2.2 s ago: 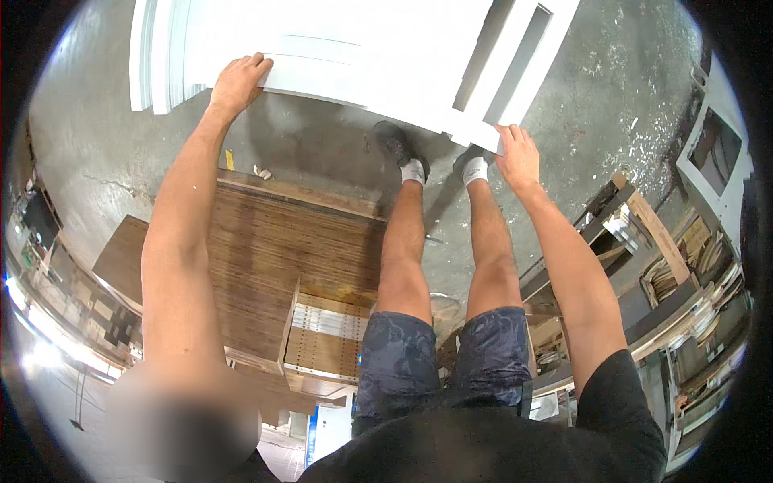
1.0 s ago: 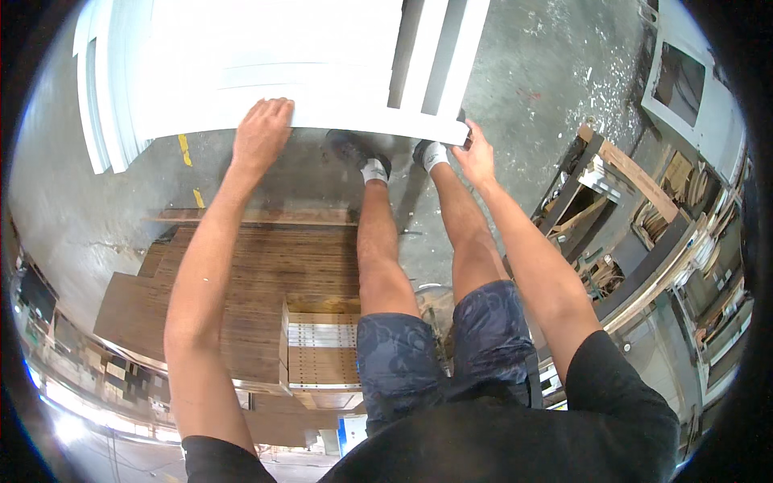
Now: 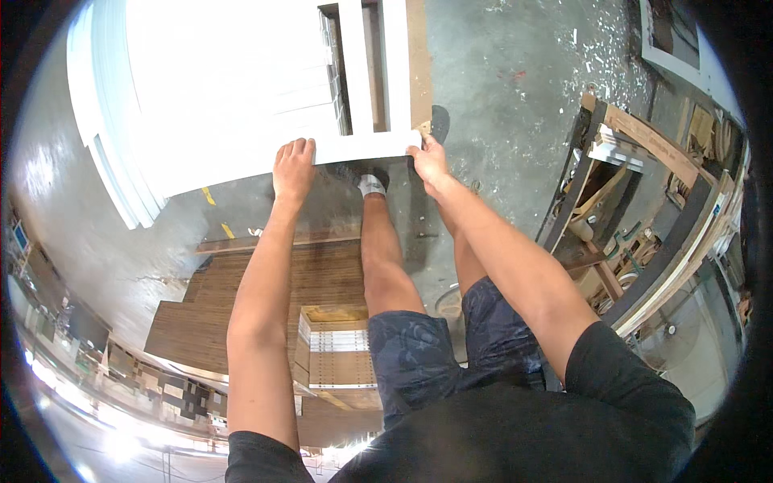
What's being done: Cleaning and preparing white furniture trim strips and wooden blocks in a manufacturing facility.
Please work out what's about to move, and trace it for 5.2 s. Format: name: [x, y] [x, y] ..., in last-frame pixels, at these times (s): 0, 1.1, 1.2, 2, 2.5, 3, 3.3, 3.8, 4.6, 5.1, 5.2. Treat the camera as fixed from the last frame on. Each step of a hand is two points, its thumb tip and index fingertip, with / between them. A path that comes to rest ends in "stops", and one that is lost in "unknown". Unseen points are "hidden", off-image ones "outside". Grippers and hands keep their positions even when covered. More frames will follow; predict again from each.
long white trim board: [290, 153] [271, 164] [261, 160] [261, 160] hidden hidden hidden hidden hidden hidden hidden
white trim strip: hidden hidden hidden hidden [655, 309] [655, 309] [655, 309] [655, 309] [692, 261] [699, 253] [700, 259]
left hand: [310, 164]/[312, 138] [339, 161]/[321, 130] [338, 204]/[310, 175] [255, 378]/[214, 339] [450, 349]/[469, 297] [656, 321]/[666, 306] [703, 278]/[705, 269] [695, 273]/[697, 268] [709, 217]/[713, 214] [700, 223]/[703, 223] [699, 229]/[703, 230]
right hand: [410, 144]/[410, 131] [431, 137]/[438, 127] [449, 145]/[463, 131] [530, 295]/[529, 285] [481, 304]/[479, 299] [532, 283]/[531, 278] [633, 291]/[633, 294] [637, 282]/[630, 297] stops

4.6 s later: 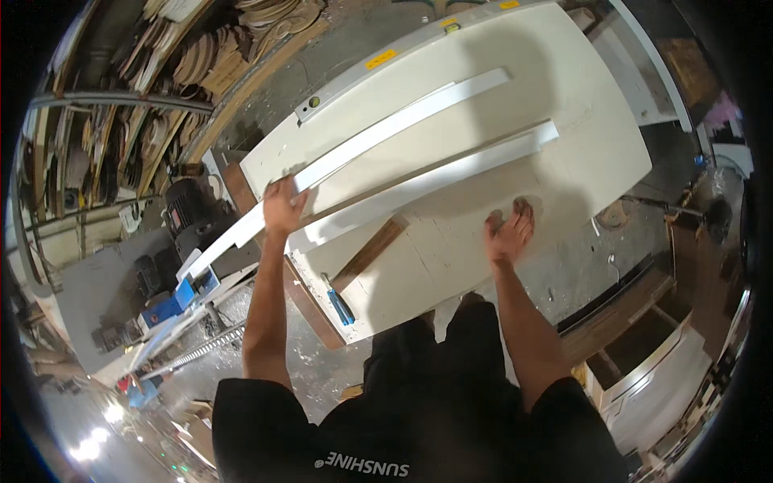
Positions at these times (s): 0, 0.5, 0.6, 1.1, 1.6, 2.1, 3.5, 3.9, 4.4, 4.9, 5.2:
bundle of white-faced chipboard strips: [429, 182] [429, 182] [429, 182] [429, 182] [442, 179] [416, 196] [418, 290] [397, 268] [407, 278] [421, 272] [428, 271]
white trim strip: [374, 136] [356, 163] [362, 176] [424, 184] [426, 193] [410, 204] hidden hidden hidden hidden hidden
left hand: [313, 188]/[297, 173] [336, 187]/[324, 169] [346, 197]/[333, 179] [380, 215]/[369, 186] [390, 213]/[368, 191] [350, 240]/[342, 212] [382, 325]/[365, 307] [366, 300]/[343, 278] [346, 315]/[314, 299] [291, 325]/[296, 312] [295, 321]/[300, 310]
right hand: [496, 216]/[522, 201] [491, 216]/[518, 201] [489, 217]/[516, 201] [484, 220]/[508, 204] [479, 250]/[483, 239] [535, 274]/[537, 270] [457, 283]/[435, 258] [438, 269]/[419, 238] [470, 263]/[459, 218] [516, 232]/[534, 181] [527, 212]/[550, 176]

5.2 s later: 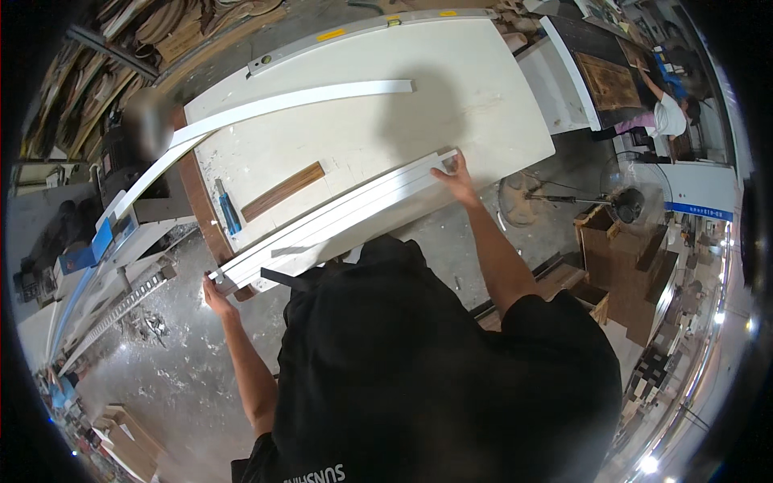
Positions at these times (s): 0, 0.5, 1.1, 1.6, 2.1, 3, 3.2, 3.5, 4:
white trim strip: [290, 99] [290, 99] [290, 99] [290, 99] [290, 99] [332, 77] [321, 81] [331, 75] [322, 173]
white trim strip: [153, 174] [153, 174] [153, 174] [153, 174] [153, 174] [301, 97] [295, 95] [301, 94] [297, 192]
left hand: [203, 279]/[208, 270] [200, 280]/[205, 270] [281, 265]/[260, 236] [282, 263]/[260, 235] [299, 259]/[277, 226] [284, 96]/[289, 75] [282, 97]/[285, 77] [296, 97]/[303, 75] [313, 194]/[287, 178]
right hand: [430, 169]/[453, 146] [423, 169]/[438, 153] [369, 219]/[354, 181] [355, 220]/[349, 190] [353, 227]/[349, 193] [346, 233]/[341, 198] stops

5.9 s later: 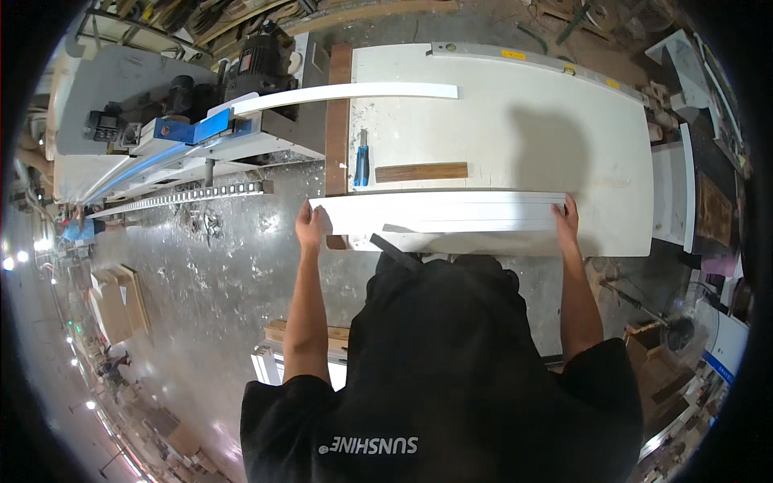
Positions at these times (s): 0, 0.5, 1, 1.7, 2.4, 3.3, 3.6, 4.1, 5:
bundle of white-faced chipboard strips: [441, 214] [446, 215] [446, 215] [444, 222] [435, 211] [438, 209] [443, 213] [445, 198] [337, 182]
white trim strip: [344, 91] [344, 91] [390, 87] [447, 191] [447, 198] hidden hidden hidden hidden
left hand: [316, 208]/[309, 198] [350, 166]/[336, 147] [412, 106]/[414, 84] [410, 189]/[403, 184] [316, 190]/[303, 191] [409, 213]/[392, 178] [464, 240]/[476, 184] [453, 230]/[476, 180] [354, 228]/[354, 183]
right hand: [552, 203]/[564, 192] [526, 232]/[543, 221] [528, 288]/[540, 284] [477, 251]/[500, 213] [547, 188]/[563, 185] [556, 193]/[568, 192] [551, 233]/[560, 231] [516, 268]/[525, 262] [451, 259]/[443, 172]

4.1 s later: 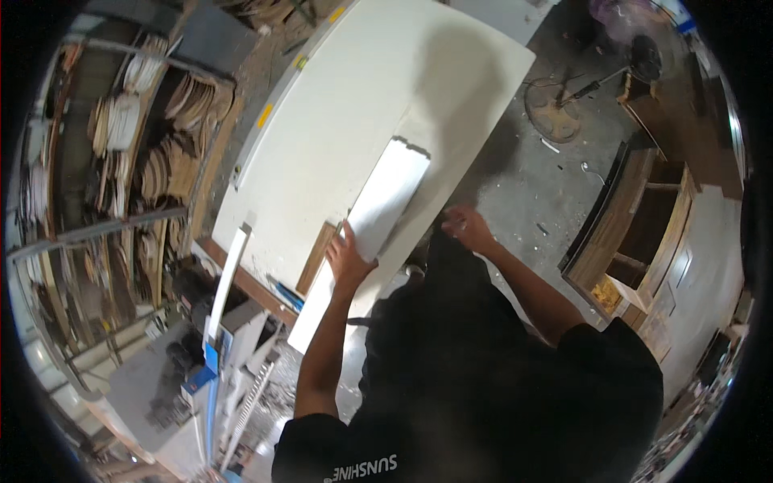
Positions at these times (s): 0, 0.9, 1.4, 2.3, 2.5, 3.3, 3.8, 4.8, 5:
bundle of white-faced chipboard strips: [360, 239] [277, 331] [353, 281] [367, 271] [363, 273] [360, 277] [357, 275] [348, 287] [348, 288]
flat brown wooden block: [315, 257] [315, 257] [315, 257] [304, 251] [265, 295] [295, 358] stops
left hand: [376, 262]/[341, 221] [280, 368]/[261, 343] [305, 367]/[305, 336] [307, 266]/[294, 252] [283, 314]/[270, 306] [300, 368]/[300, 357] [300, 366]/[299, 356] [300, 362]/[301, 355] [299, 360]/[300, 353]
right hand: [446, 225]/[449, 210] [355, 315]/[288, 279] [384, 277]/[336, 262] [386, 274]/[342, 258] [380, 269]/[339, 254] [403, 170]/[417, 147] [399, 173]/[415, 146] [322, 357]/[288, 337] [324, 357]/[290, 337]

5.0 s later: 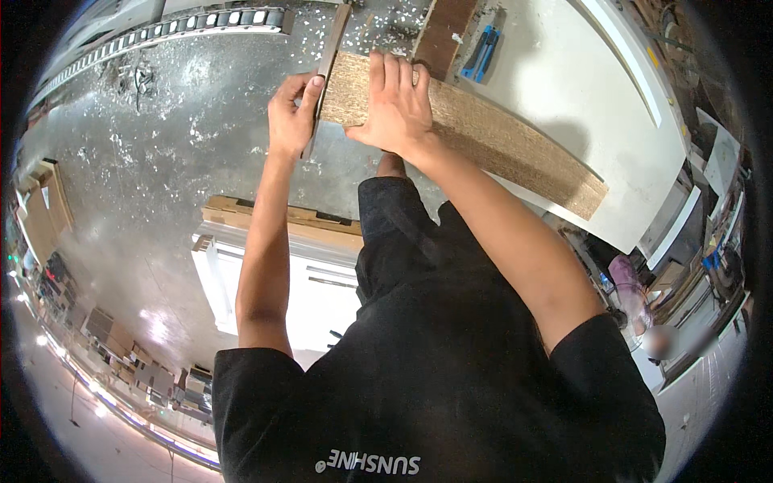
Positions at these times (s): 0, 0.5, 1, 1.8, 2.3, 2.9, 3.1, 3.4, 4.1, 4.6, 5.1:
bundle of white-faced chipboard strips: [469, 123] [466, 122] [466, 122] [470, 134] [465, 129] [499, 150] [498, 148] [502, 151] [482, 139] [463, 131] [454, 127]
flat brown wooden block: [326, 75] [335, 57] [336, 51] [358, 85] [359, 77] [508, 48] [541, 89] [547, 99] stops
blue utility knife: [483, 51] [483, 51] [483, 51] [483, 51] [483, 51] [483, 51] [483, 51] [490, 39] [322, 140] [347, 146] [348, 144]
left hand: [316, 80]/[318, 72] [324, 71]/[331, 57] [322, 64]/[330, 63] [342, 83]/[369, 95] [350, 82]/[364, 76] [507, 74]/[495, 48] [553, 111]/[542, 82] [503, 52]/[481, 29] [325, 145]/[333, 137] [348, 150]/[358, 132] [350, 149]/[358, 133]
right hand: [351, 126]/[377, 52] [353, 126]/[381, 53] [360, 126]/[386, 53] [378, 148]/[404, 77] [380, 148]/[403, 77] [394, 126]/[410, 78] [373, 122]/[395, 74] [387, 105]/[395, 74] [381, 132]/[407, 64] [389, 137]/[414, 68] [389, 139]/[415, 68]

